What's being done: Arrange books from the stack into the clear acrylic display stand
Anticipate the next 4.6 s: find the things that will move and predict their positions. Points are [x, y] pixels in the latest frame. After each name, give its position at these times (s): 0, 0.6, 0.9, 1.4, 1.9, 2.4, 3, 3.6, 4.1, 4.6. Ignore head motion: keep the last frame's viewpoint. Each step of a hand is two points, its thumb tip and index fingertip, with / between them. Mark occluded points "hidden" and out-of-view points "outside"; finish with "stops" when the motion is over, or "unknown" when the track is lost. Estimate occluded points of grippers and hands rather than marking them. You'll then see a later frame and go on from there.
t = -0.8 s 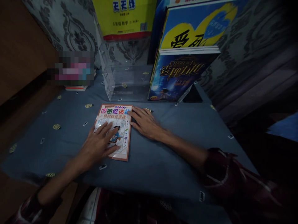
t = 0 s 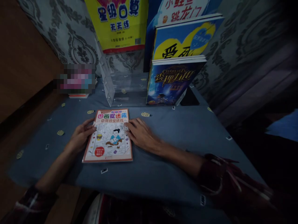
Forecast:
pink-bordered white picture puzzle book: [110, 134] [112, 128] [112, 127] [113, 127] [112, 128] [114, 131] stops
left hand: [100, 128]/[96, 118] [117, 146]/[119, 136] [120, 153]/[123, 146] [118, 152]/[123, 149] [118, 151]/[124, 147] [116, 148]/[118, 131] [111, 123]/[110, 113] [110, 117]/[109, 108] [108, 116]/[109, 109] [107, 116]/[108, 110]
right hand: [126, 131]/[124, 128] [128, 128]/[125, 127] [127, 132]/[121, 132] [125, 136]/[122, 137] [121, 155]/[118, 134] [119, 146]/[117, 126] [119, 125]/[123, 111] [118, 142]/[122, 121] [120, 153]/[120, 128] [119, 152]/[121, 128]

